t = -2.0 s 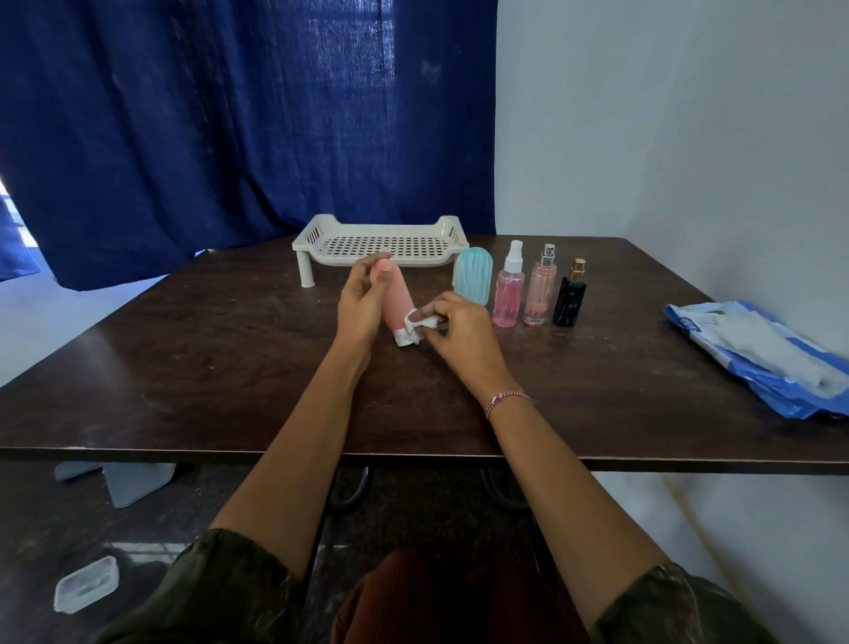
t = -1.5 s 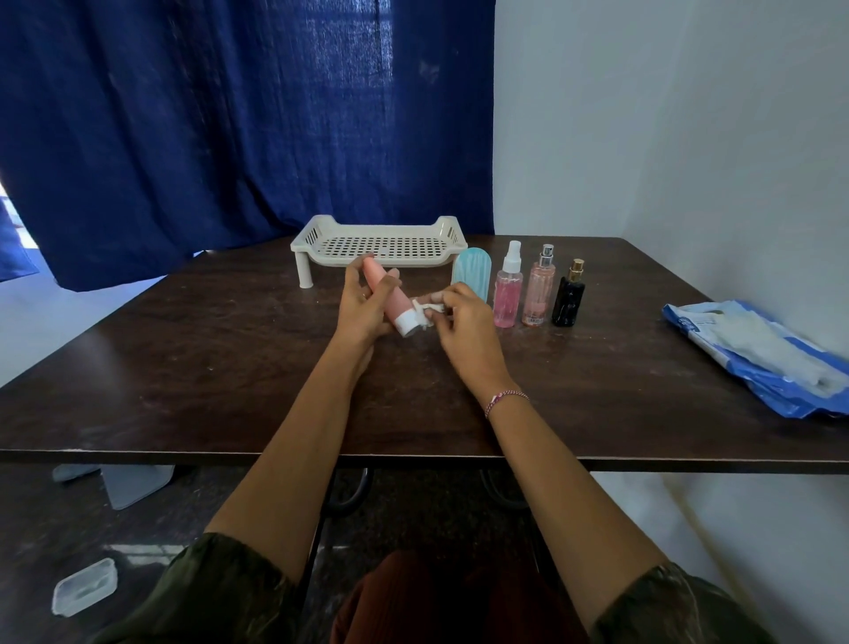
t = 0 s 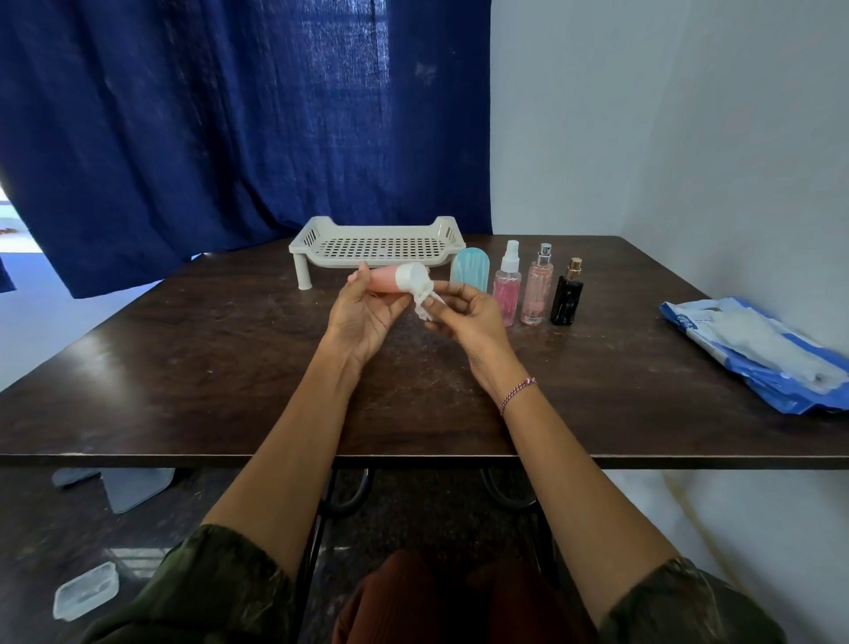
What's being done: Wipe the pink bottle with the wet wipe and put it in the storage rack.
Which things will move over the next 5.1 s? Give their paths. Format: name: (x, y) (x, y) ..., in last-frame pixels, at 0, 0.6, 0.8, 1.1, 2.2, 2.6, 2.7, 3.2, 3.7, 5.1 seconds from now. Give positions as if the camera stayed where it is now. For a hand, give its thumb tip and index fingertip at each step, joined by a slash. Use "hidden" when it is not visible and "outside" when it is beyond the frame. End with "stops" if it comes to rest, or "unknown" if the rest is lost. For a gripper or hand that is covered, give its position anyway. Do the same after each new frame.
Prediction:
pink squeeze bottle with white cap: (391, 279) (391, 280) (396, 282) (389, 278) (368, 275) (374, 279) (379, 281) (407, 284) (385, 233) (319, 228)
crumpled white wet wipe: (426, 300) (444, 277) (445, 286) (432, 296) (410, 343) (405, 350) stops
left hand: (369, 262)/(385, 262) (378, 264)/(370, 260) (384, 266)/(372, 264) (374, 263)/(367, 262) (370, 261)/(334, 246) (385, 269)/(344, 241) (390, 273)/(351, 241) (411, 270)/(390, 264) (356, 239)/(365, 228) (293, 229)/(300, 222)
right hand: (423, 302)/(430, 286) (445, 281)/(454, 271) (445, 286)/(456, 273) (432, 293)/(437, 279) (405, 343)/(400, 333) (414, 312)/(415, 298) (416, 308)/(422, 288) (425, 305)/(431, 282) (396, 247)/(408, 236) (332, 240)/(337, 233)

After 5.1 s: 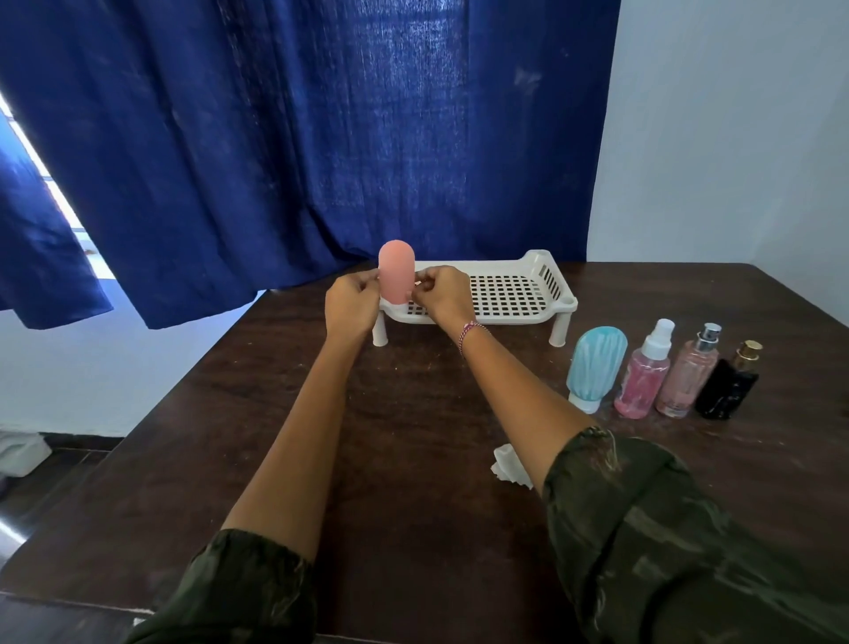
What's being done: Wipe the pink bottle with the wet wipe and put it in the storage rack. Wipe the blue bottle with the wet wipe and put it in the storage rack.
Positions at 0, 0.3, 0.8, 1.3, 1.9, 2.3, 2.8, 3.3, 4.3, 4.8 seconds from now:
crumpled white wet wipe: (509, 466) (509, 466) (509, 466) (509, 466) (509, 466) (509, 466) (509, 466) (509, 466) (578, 352) (577, 353)
blue squeeze bottle with white cap: (594, 368) (594, 368) (594, 368) (594, 368) (603, 373) (557, 355) (539, 372) (529, 365) (556, 392) (559, 394)
left hand: (370, 282)/(377, 270) (371, 281)/(371, 269) (375, 269)/(367, 253) (493, 302)/(485, 273) (592, 349)/(584, 315) (546, 332)/(535, 308) (536, 343)/(541, 317) (525, 341)/(536, 311) (543, 345)/(571, 321) (546, 347)/(574, 324)
right hand: (412, 291)/(416, 279) (416, 289)/(419, 276) (433, 276)/(444, 255) (519, 274)/(510, 262) (632, 335)/(623, 315) (592, 340)/(593, 318) (559, 376)/(558, 348) (513, 435)/(512, 416) (596, 352)/(592, 328) (591, 353)/(588, 326)

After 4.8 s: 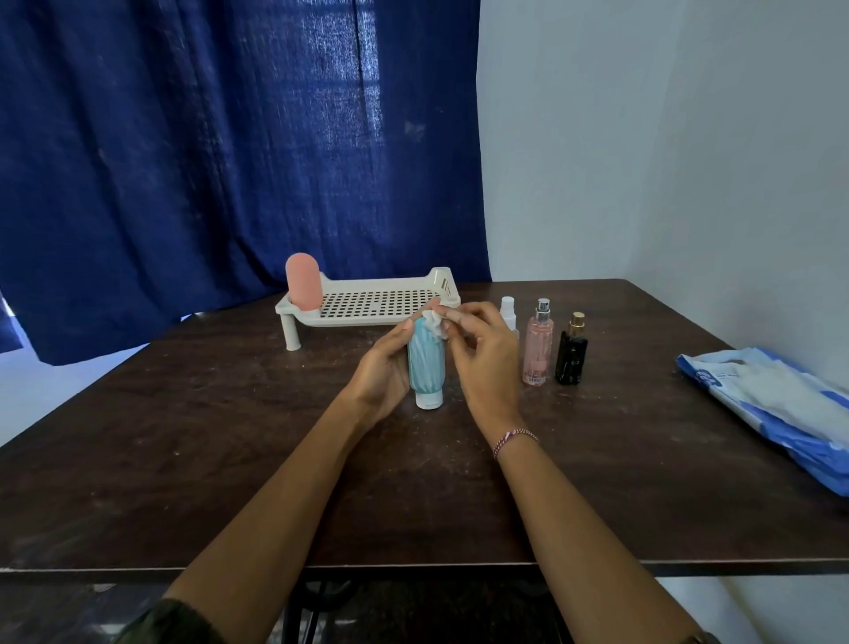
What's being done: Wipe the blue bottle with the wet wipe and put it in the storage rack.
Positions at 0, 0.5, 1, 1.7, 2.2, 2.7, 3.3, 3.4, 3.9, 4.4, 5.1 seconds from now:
crumpled white wet wipe: (434, 323) (433, 322) (432, 325) (437, 338) (434, 344) (432, 344) (427, 348) (429, 348) (423, 348) (426, 343) (415, 356)
left hand: (415, 323)/(438, 304) (416, 324)/(442, 302) (420, 326)/(442, 304) (425, 323)/(431, 305) (422, 321)/(423, 306) stops
right hand: (445, 322)/(442, 301) (441, 325)/(442, 310) (438, 329)/(438, 314) (433, 344)/(433, 329) (437, 352)/(432, 339) (428, 351)/(428, 340) (434, 348)/(433, 325) (434, 350)/(436, 329) (428, 351)/(427, 329) (432, 350)/(428, 330) (419, 363)/(419, 343)

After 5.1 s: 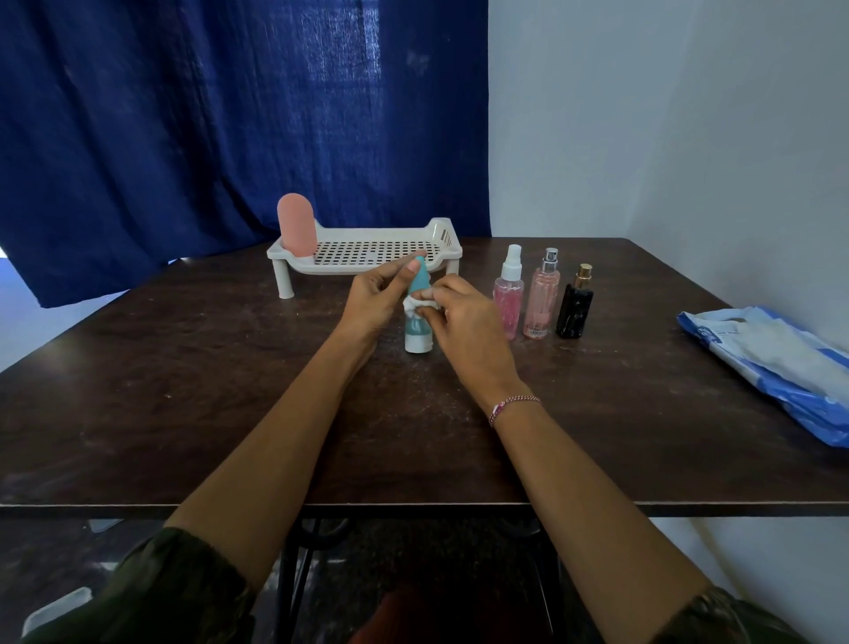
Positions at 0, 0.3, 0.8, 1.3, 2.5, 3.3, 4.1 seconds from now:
crumpled white wet wipe: (417, 304) (414, 317) (412, 307) (410, 319) (418, 323) (420, 311) (416, 298)
left hand: (416, 265)/(421, 255) (400, 259)/(403, 257) (404, 260)/(406, 256) (394, 260)/(396, 263) (377, 265)/(401, 257) (391, 262)/(418, 257) (397, 263)/(425, 257)

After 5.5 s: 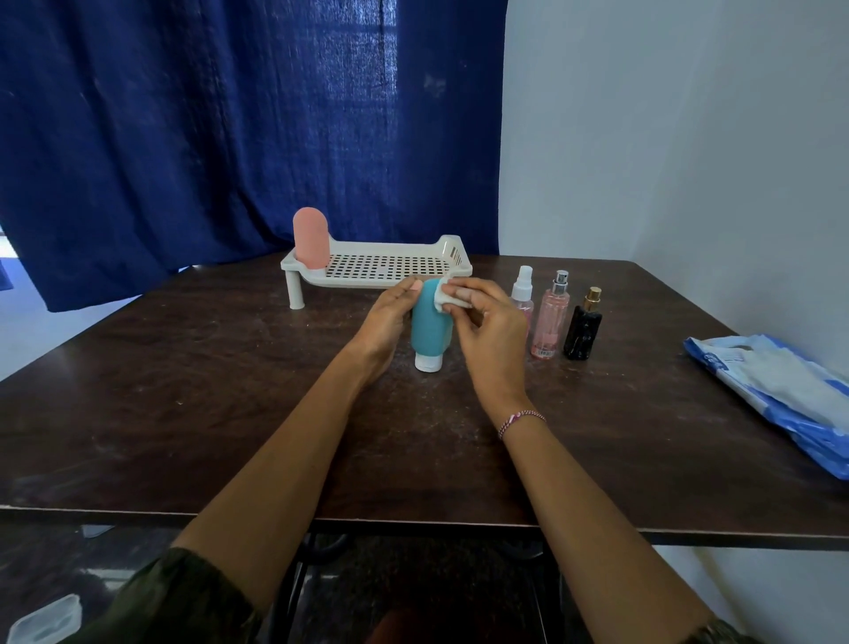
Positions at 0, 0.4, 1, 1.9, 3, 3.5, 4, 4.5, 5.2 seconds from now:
crumpled white wet wipe: (447, 296) (441, 317) (439, 320) (428, 333) (440, 329) (425, 342) (415, 350) (420, 339) (425, 335)
blue squeeze bottle with white cap: (430, 325) (424, 321) (420, 320) (421, 319) (416, 319) (400, 316) stops
left hand: (419, 284)/(439, 279) (405, 281)/(429, 278) (402, 280)/(428, 270) (403, 280)/(431, 272) (397, 278)/(421, 270) (372, 280)/(385, 271) (415, 284)/(390, 271) (403, 285)/(399, 268) (403, 290)/(404, 265)
right hand: (450, 304)/(452, 281) (442, 322)/(444, 303) (442, 326)/(444, 308) (423, 335)/(423, 320) (437, 332)/(439, 317) (424, 344)/(416, 328) (409, 353)/(403, 339) (416, 341)/(411, 323) (419, 337)/(420, 316)

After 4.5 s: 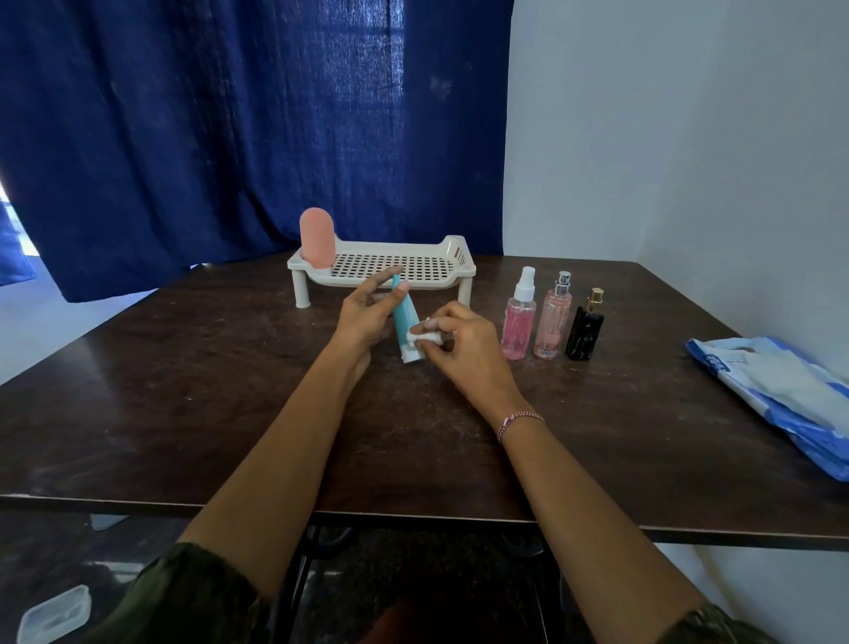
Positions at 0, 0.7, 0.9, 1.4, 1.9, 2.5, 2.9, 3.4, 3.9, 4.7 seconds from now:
crumpled white wet wipe: (423, 339) (429, 334) (421, 335) (424, 327) (429, 323) (435, 317) (428, 316) (435, 310) (438, 302) (444, 295)
blue squeeze bottle with white cap: (405, 319) (409, 318) (413, 316) (417, 318) (418, 320) (420, 322) (422, 325) (426, 327) stops
left hand: (407, 285)/(403, 269) (407, 290)/(408, 265) (414, 292)/(413, 266) (419, 294)/(419, 265) (416, 285)/(420, 267) (419, 289)/(426, 268) (421, 291)/(430, 269) (427, 298)/(435, 274) (433, 303)/(439, 279) (432, 307)/(435, 280)
right hand: (419, 340)/(415, 323) (423, 336)/(424, 316) (416, 334)/(417, 315) (420, 329)/(420, 313) (425, 323)/(428, 306) (431, 317)/(432, 301) (424, 317)/(427, 300) (430, 310)/(435, 291) (434, 308)/(439, 288) (456, 297)/(454, 282)

